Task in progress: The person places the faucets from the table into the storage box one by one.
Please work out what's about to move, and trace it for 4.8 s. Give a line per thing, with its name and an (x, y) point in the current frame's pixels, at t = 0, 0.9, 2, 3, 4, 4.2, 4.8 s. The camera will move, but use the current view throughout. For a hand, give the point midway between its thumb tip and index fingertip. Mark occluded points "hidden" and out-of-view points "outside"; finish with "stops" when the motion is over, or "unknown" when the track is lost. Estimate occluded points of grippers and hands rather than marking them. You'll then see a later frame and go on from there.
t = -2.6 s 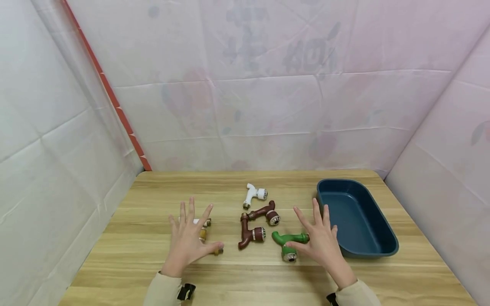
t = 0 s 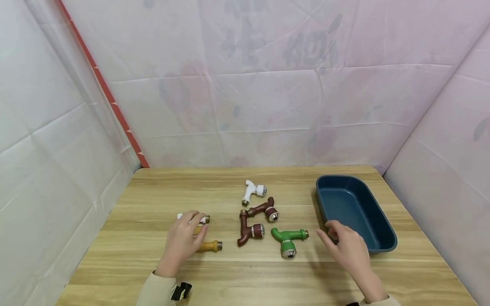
left hand: (211, 224) (209, 225) (209, 225) (209, 224) (201, 216) stops
right hand: (330, 233) (360, 242) (405, 245) (393, 247) (392, 246) (391, 246) (396, 247)

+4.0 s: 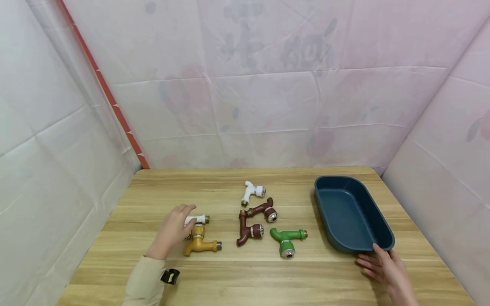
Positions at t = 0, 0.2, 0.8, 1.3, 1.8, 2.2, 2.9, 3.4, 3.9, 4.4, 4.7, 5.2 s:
left hand: (201, 216) (198, 213) (198, 213) (198, 214) (196, 217) (195, 218) (189, 222) (187, 224) (186, 223) (186, 223) (184, 224) (181, 220)

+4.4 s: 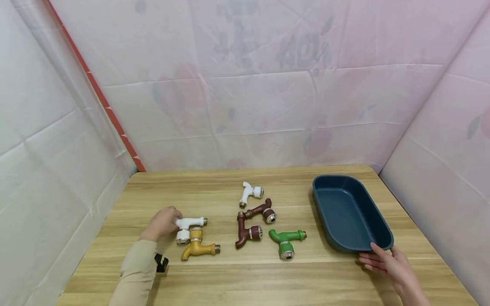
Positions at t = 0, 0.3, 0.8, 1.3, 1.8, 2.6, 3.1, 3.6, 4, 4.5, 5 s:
left hand: (183, 227) (181, 227) (179, 223) (183, 218) (191, 216) (199, 214) (203, 213) (209, 209) (214, 207) (221, 204) (228, 203)

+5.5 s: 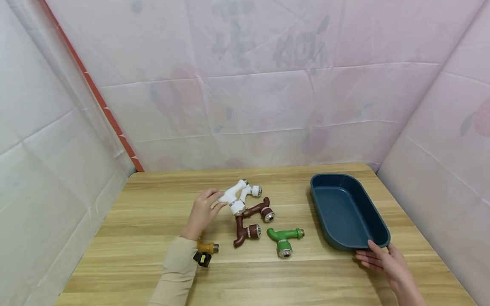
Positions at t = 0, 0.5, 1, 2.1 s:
left hand: (232, 201) (238, 200) (247, 199) (264, 194)

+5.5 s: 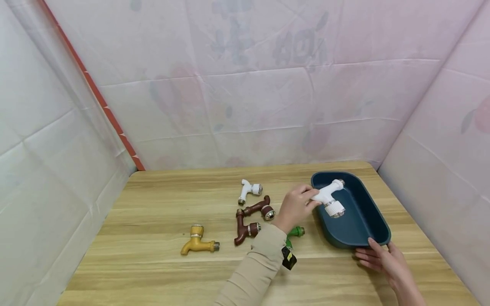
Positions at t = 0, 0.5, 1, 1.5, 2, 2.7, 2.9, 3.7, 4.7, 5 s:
left hand: (331, 199) (339, 206) (347, 212) (347, 220) (347, 225) (345, 224) (340, 224) (326, 226) (302, 226) (292, 226)

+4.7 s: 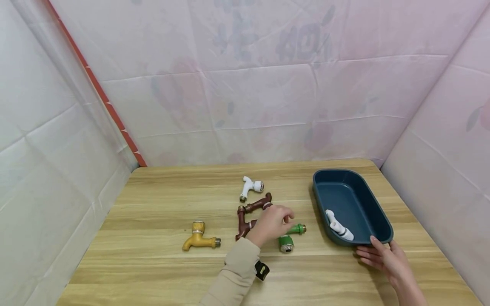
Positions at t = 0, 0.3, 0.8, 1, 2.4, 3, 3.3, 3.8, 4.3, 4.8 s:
dark brown faucet: (244, 226) (244, 226) (244, 226) (244, 226) (250, 222) (250, 221) (249, 221) (250, 224) (253, 225) (259, 225)
left hand: (304, 224) (293, 224) (279, 224) (275, 225) (264, 233) (266, 230) (267, 230) (269, 229) (271, 227) (273, 222)

